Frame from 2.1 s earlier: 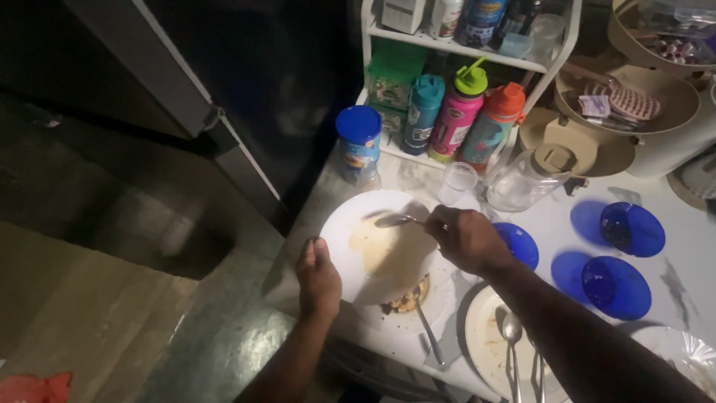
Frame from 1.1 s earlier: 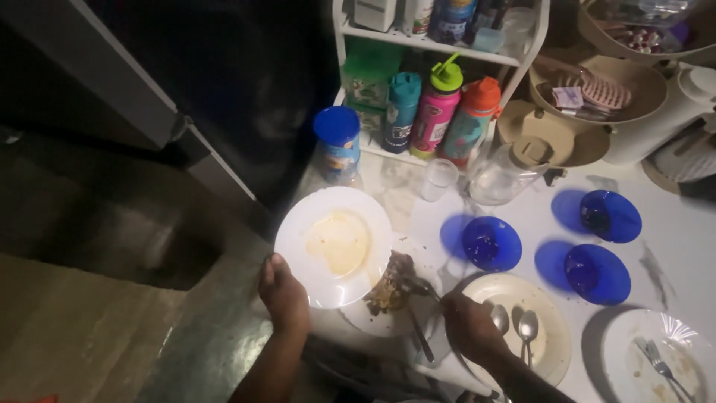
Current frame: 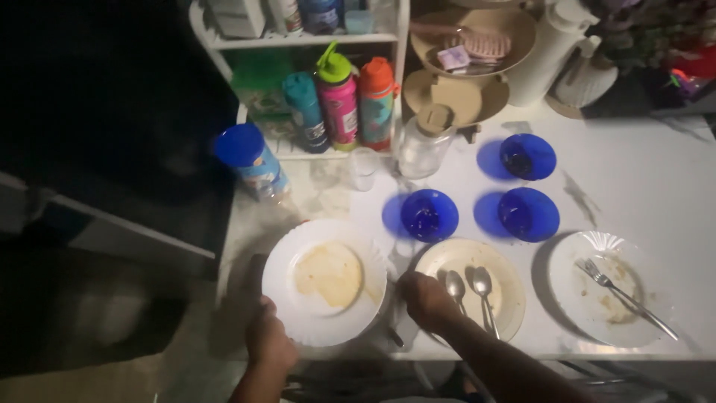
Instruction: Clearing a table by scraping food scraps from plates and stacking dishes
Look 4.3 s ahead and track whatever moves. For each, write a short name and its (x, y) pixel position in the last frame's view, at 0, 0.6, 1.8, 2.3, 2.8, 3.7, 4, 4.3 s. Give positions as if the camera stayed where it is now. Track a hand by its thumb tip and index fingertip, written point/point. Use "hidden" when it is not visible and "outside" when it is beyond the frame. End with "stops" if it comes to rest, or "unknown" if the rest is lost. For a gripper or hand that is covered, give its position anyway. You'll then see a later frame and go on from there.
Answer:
white plate with yellow sauce: (326, 282) (322, 277) (326, 285) (429, 277) (466, 281) (497, 282) (485, 285) (489, 286)
white scalloped plate with crumbs: (610, 288) (610, 288) (610, 288) (610, 288) (610, 288) (610, 288) (610, 288) (591, 288)
metal fork and spoon pair: (395, 282) (390, 278) (403, 267) (553, 273) (581, 283) (595, 287) (580, 298) (580, 298)
left hand: (275, 316)/(269, 299) (276, 315)/(266, 309) (274, 319)/(274, 314) (368, 278)/(378, 283) (402, 309)/(392, 300) (446, 277)/(447, 280) (435, 279)/(441, 294) (440, 280)/(444, 295)
right hand: (404, 279)/(407, 304) (401, 281)/(401, 299) (424, 277)/(423, 284) (587, 293)/(583, 296) (620, 300)/(617, 309) (625, 274)/(628, 301) (658, 274)/(663, 274) (642, 290)/(635, 288)

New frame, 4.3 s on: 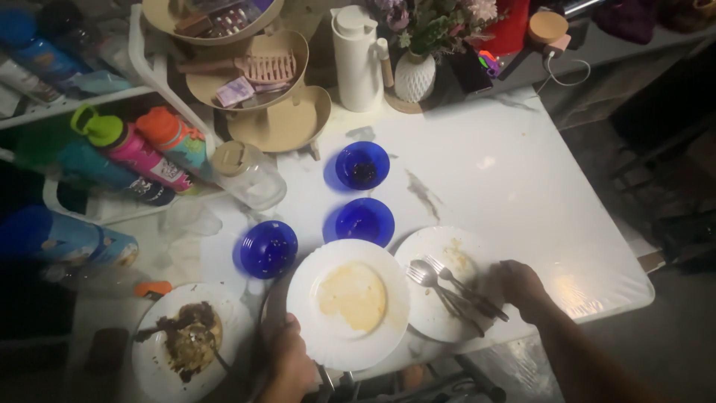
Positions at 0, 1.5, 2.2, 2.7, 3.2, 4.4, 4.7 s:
white plate with yellow sauce: (348, 305) (426, 288) (442, 276) hidden hidden hidden hidden
white scalloped plate with crumbs: (450, 282) (554, 277) (532, 268) (460, 280) (447, 279) (444, 259) (444, 259)
left hand: (291, 314)/(305, 325) (372, 293)/(376, 304) (415, 275)/(410, 265) (409, 283)/(406, 277) (398, 286)/(394, 281) (328, 347)/(318, 363) (299, 340)/(300, 349)
right hand: (498, 272)/(498, 269) (606, 324)/(608, 319) (600, 280)/(594, 292) (516, 269)/(511, 279) (516, 271)/(498, 274) (359, 345)/(366, 349) (347, 340)/(353, 342)

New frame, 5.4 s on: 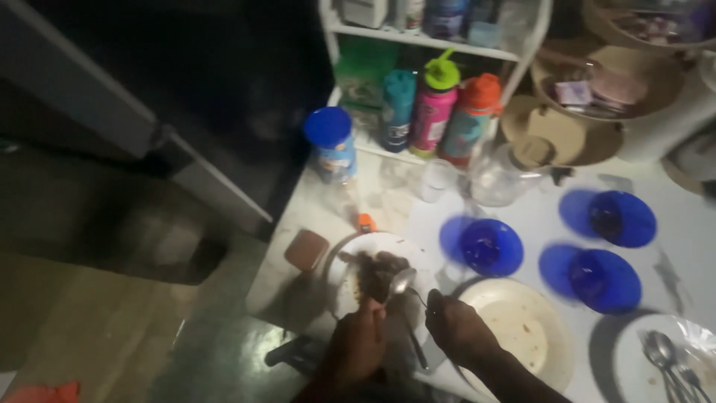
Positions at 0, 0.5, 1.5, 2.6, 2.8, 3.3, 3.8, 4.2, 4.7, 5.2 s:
metal spoon: (369, 289) (367, 296) (357, 289) stops
metal spoon: (412, 288) (402, 281) (393, 286) (394, 279) (383, 281) (395, 278) (378, 296) (384, 292) (393, 288) (402, 286)
left hand: (382, 317)/(381, 313) (354, 309)/(353, 312) (349, 302)/(348, 312) (345, 301)/(347, 309) (341, 302)/(345, 307) (337, 302)/(338, 308) (333, 303)/(338, 303) (331, 308)/(335, 308) (332, 296)/(333, 301) (339, 304)/(342, 304)
right hand: (432, 294)/(438, 335) (420, 292)/(424, 310) (407, 289)/(413, 307) (416, 283)/(416, 301) (395, 293)/(397, 307) (413, 285)/(412, 291) (398, 305)/(394, 305) (402, 297)/(399, 299) (411, 293)/(410, 294) (418, 287)/(420, 296)

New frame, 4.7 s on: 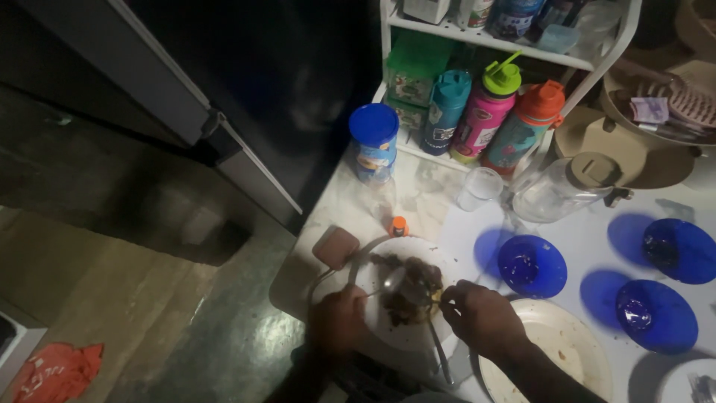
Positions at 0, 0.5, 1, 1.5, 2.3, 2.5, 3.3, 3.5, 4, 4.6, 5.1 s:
metal spoon: (381, 289) (382, 292) (386, 296) (386, 300) (374, 285) (394, 303) (385, 292) (401, 292) (457, 319) outside outside
metal spoon: (425, 297) (435, 297) (441, 283) (425, 291) (438, 291) (434, 297) (445, 301) (438, 299) (460, 318) outside outside
left hand: (361, 299)/(361, 303) (366, 306)/(368, 306) (365, 308)/(366, 309) (366, 309)/(369, 312) (354, 301)/(351, 312) (377, 316)/(373, 320) (379, 320)/(376, 330) (403, 320)/(405, 320) (454, 346)/(450, 335) (448, 353)/(443, 356) (537, 363)/(531, 359)
right hand: (444, 305)/(442, 306) (453, 300)/(453, 309) (457, 292)/(459, 296) (447, 298)/(443, 307) (459, 303)/(448, 296) (463, 312)/(448, 307) (462, 325)/(453, 318) (450, 337)/(445, 325) (472, 366)/(463, 355) outside outside

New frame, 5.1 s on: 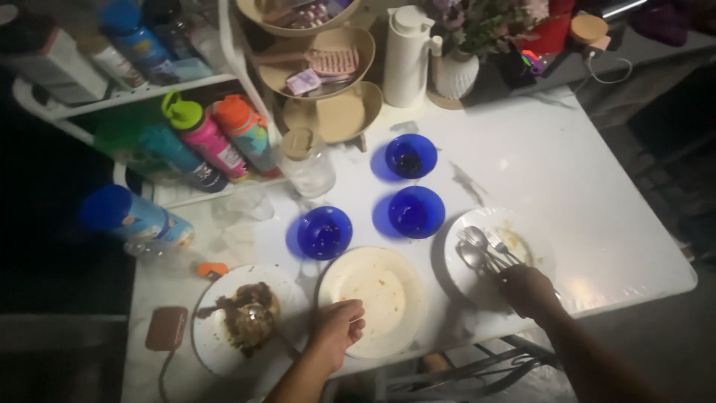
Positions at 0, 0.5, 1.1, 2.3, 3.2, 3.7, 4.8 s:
beige plate: (373, 302) (373, 302) (373, 302) (373, 302) (373, 302) (368, 313) (164, 374)
metal spoon: (274, 331) (274, 331) (273, 330) (270, 320) (398, 285) (393, 279) (200, 373)
left hand: (360, 305)/(359, 305) (381, 283)/(381, 285) (300, 355)/(306, 366) (250, 370)/(263, 377) (319, 317)/(317, 308) (315, 314)/(326, 313) outside/(159, 376)
right hand: (506, 284)/(502, 282) (508, 280)/(504, 291) (359, 320)/(355, 327) (301, 335)/(312, 335) (435, 309)/(435, 318) (424, 309)/(419, 316) (243, 349)/(248, 365)

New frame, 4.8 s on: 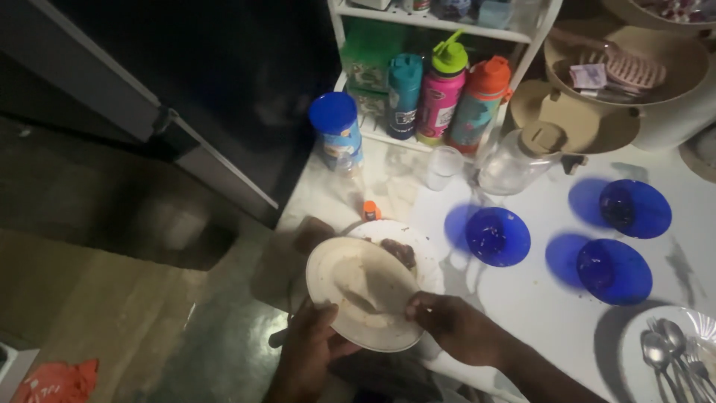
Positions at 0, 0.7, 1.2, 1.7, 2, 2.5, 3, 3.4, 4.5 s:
beige plate: (365, 293) (361, 303) (358, 306) (351, 307) (359, 318) (356, 312) (358, 310) (348, 311) (333, 295)
metal spoon: (375, 306) (361, 298) (359, 291) (389, 263) (379, 258) (344, 303) (400, 286) (406, 282) (409, 283)
left hand: (333, 308)/(331, 282) (332, 310)/(336, 292) (333, 319)/(335, 302) (331, 324)/(334, 314) (338, 334)/(343, 326) (344, 331)/(341, 308) (339, 324)/(345, 311) (332, 330)/(333, 320) (313, 318)/(312, 296)
right hand: (415, 307)/(408, 322) (404, 300)/(399, 309) (401, 294)/(395, 299) (408, 280)/(407, 289) (392, 259)/(387, 253) (382, 311)/(380, 318) (414, 297)/(413, 303) (425, 282)/(425, 290) (428, 289)/(431, 299)

